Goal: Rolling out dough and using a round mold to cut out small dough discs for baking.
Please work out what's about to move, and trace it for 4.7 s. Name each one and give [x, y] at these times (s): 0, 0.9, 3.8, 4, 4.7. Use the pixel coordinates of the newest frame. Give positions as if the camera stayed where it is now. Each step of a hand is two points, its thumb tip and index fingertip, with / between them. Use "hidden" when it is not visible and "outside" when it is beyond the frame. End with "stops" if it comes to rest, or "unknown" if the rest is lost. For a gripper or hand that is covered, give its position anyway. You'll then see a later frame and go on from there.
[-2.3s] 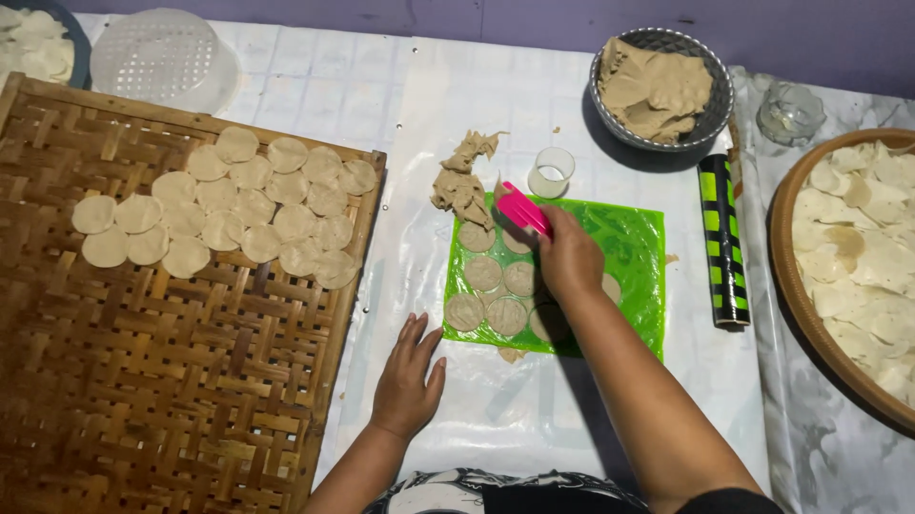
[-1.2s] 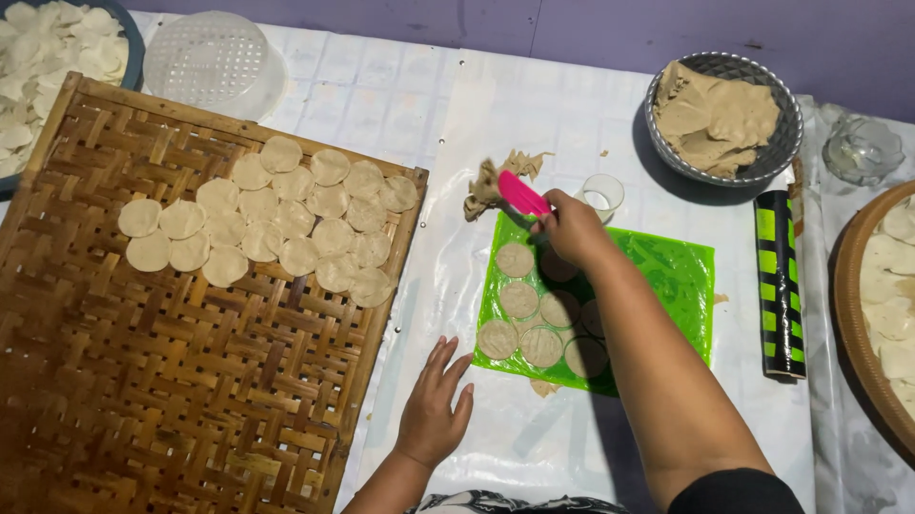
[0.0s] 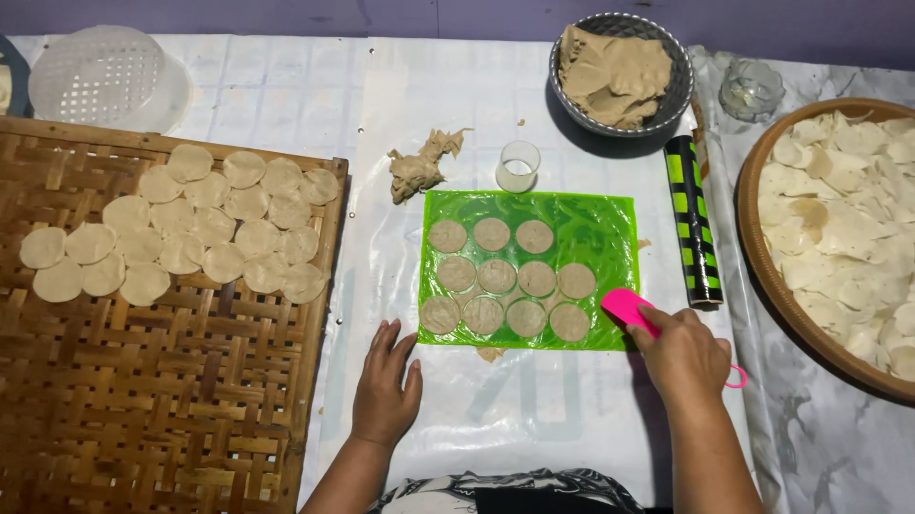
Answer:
pink plastic spatula: [632, 311] [612, 307] hidden hidden [569, 276]
round dough disc: [576, 280] [576, 280] [22, 205] [37, 213] [37, 213]
left hand: [415, 363]/[413, 336] [415, 372]/[413, 345] [51, 197]/[51, 190] [62, 199]/[21, 175] [393, 360]/[382, 320]
right hand: [631, 328]/[645, 310] [615, 330]/[625, 312] unknown

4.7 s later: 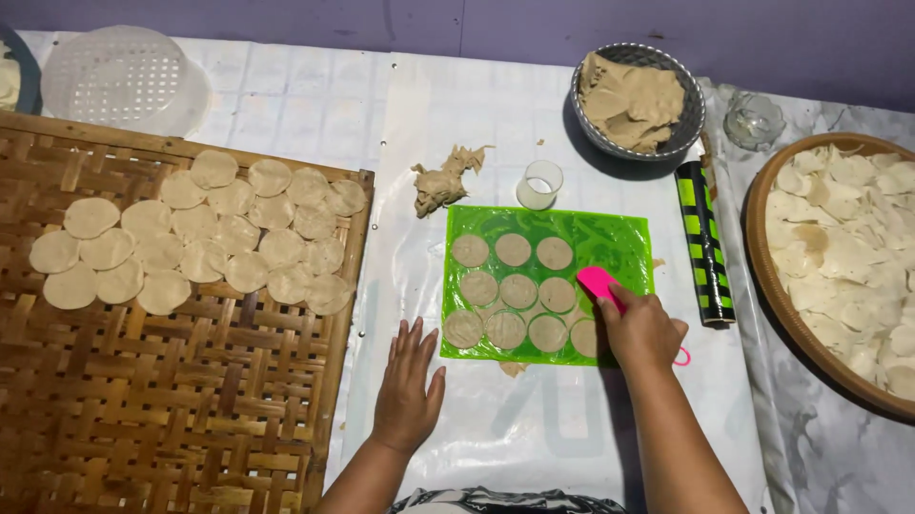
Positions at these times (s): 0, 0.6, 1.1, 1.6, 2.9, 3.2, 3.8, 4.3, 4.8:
pink plastic spatula: [602, 287] [586, 275] [585, 274] [570, 273] [520, 341] [519, 338] [527, 305] [542, 271] [536, 275]
round dough disc: [553, 253] [553, 253] [553, 253] [548, 252] [149, 198] [140, 190] [124, 193] stops
left hand: [440, 367]/[431, 327] [443, 369]/[432, 331] [444, 368]/[435, 333] [426, 344]/[421, 318] [132, 187]/[129, 183] [118, 180]/[114, 173] [271, 247]/[256, 213] [412, 360]/[413, 334] [414, 360]/[410, 336]
right hand: [602, 302]/[614, 289] [589, 294]/[598, 280] [588, 290]/[598, 275] [570, 292]/[577, 272] [530, 358]/[531, 333] [524, 364]/[530, 338] [534, 325]/[542, 303] [544, 291]/[552, 280] [541, 293]/[547, 279]

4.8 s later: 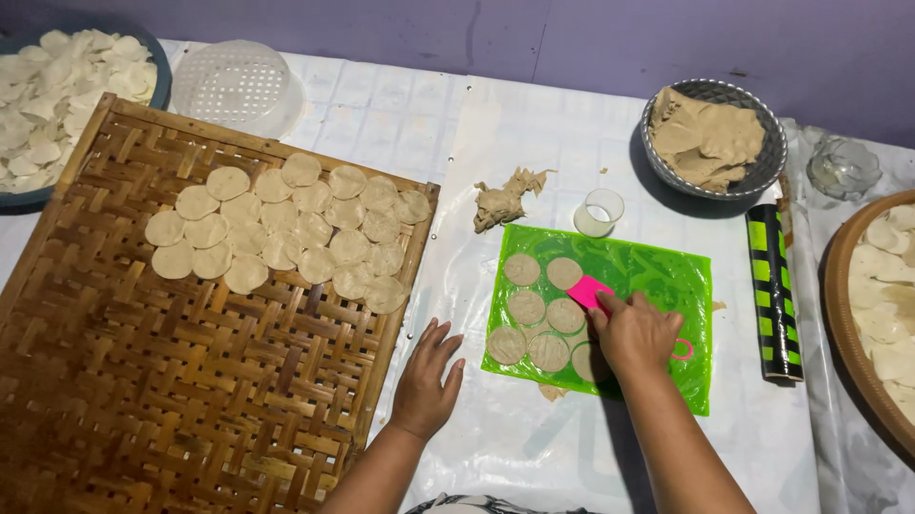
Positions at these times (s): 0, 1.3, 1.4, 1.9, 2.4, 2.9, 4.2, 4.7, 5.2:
pink plastic spatula: [590, 294] [528, 345] [534, 351] [564, 359] [585, 333] [655, 344] [653, 349] [644, 365] [630, 331]
round dough disc: [565, 273] [239, 179] [241, 171] [256, 159] stops
left hand: [460, 361]/[458, 337] [241, 176]/[241, 173] [238, 156]/[238, 153] [248, 147]/[246, 144] [363, 229]/[339, 187] [474, 362]/[468, 327] [481, 366]/[473, 335] stops
right hand: [593, 313]/[602, 300] [538, 369]/[541, 338] [545, 375]/[547, 344] [576, 378]/[581, 353] [590, 362]/[598, 334] [659, 364]/[673, 353] [665, 370]/[668, 349] [654, 387]/[650, 359] [614, 364]/[637, 346]

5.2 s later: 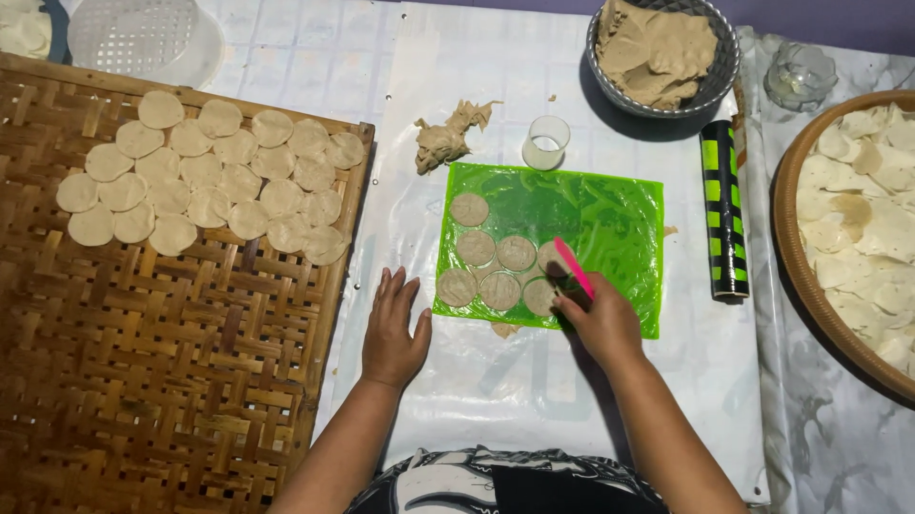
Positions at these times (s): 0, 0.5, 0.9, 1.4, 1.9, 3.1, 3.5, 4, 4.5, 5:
pink plastic spatula: [573, 268] [572, 234] [458, 124] [529, 159] [601, 284] [518, 272] [468, 307] [496, 315] [536, 323] [502, 329]
round dough disc: [553, 258] [553, 258] [553, 258] [553, 258] [553, 258] [485, 264] [417, 286] [30, 216] [50, 172] [48, 171]
left hand: [426, 312]/[416, 282] [426, 313]/[416, 282] [425, 311]/[417, 281] [422, 311]/[415, 281] [420, 311]/[415, 282] [432, 272]/[467, 278] [407, 273]/[412, 269] [35, 206]/[37, 200] [40, 157]/[37, 153] [39, 157]/[19, 142]
right hand: [558, 302]/[581, 282] [554, 264]/[558, 265] [463, 149]/[466, 142] [537, 186]/[539, 160] [605, 302]/[611, 283] [532, 299]/[524, 267] [481, 326]/[479, 302] [508, 335]/[509, 304] [543, 343]/[544, 316] [511, 353]/[517, 325]

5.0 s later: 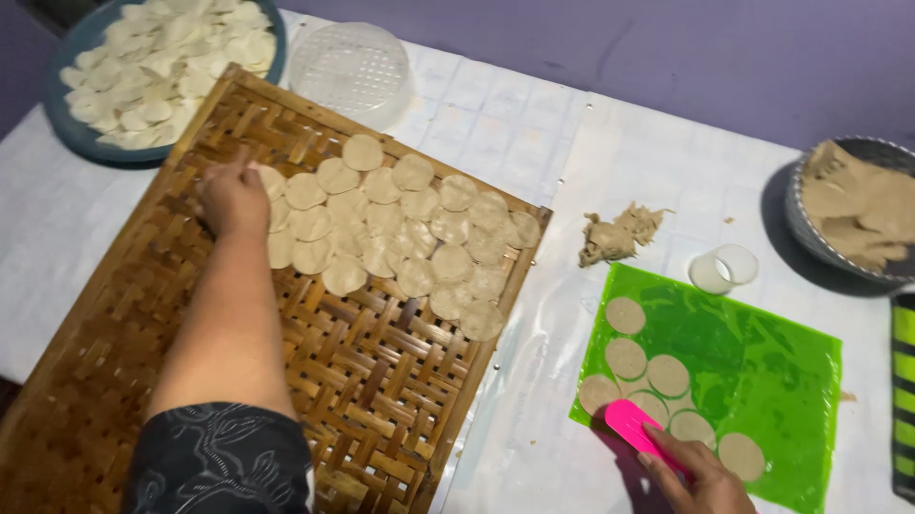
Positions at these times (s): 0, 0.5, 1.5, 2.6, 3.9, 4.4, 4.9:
pink plastic spatula: [638, 431] [735, 416] [789, 480] [736, 477] [635, 444] [655, 458] [756, 463]
round dough disc: [741, 457] [741, 457] [741, 457] [691, 461] [244, 240] stops
left hand: [255, 166]/[242, 149] [464, 285]/[439, 232] [563, 424]/[565, 386] [636, 427]/[665, 445] [236, 223]/[236, 217] [221, 224]/[191, 209] [492, 359]/[482, 317]
right hand: [647, 461]/[656, 432] [738, 440]/[754, 424] [792, 507]/[800, 480] [741, 510]/[740, 469] [646, 464]/[652, 433] [664, 486]/[675, 450] [757, 487]/[774, 466]

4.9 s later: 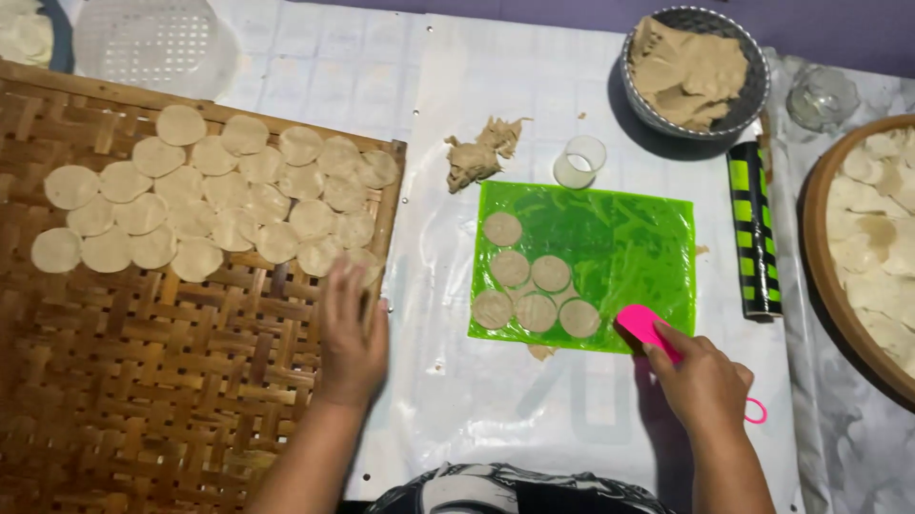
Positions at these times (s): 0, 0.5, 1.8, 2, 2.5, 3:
pink plastic spatula: [646, 330] [628, 339] [573, 355] [553, 357] [561, 353] hidden
round dough disc: [579, 317] [579, 317] [531, 341] [488, 325] [68, 248] [56, 207]
left hand: [380, 299]/[359, 261] [468, 354]/[471, 322] [514, 333]/[520, 331] [485, 323]/[482, 319] [81, 247]/[66, 239] [41, 203]/[33, 200]
right hand: [649, 349]/[661, 328] [633, 361]/[641, 340] [584, 378]/[573, 347] [571, 376]/[560, 346] [573, 368]/[572, 335] unknown

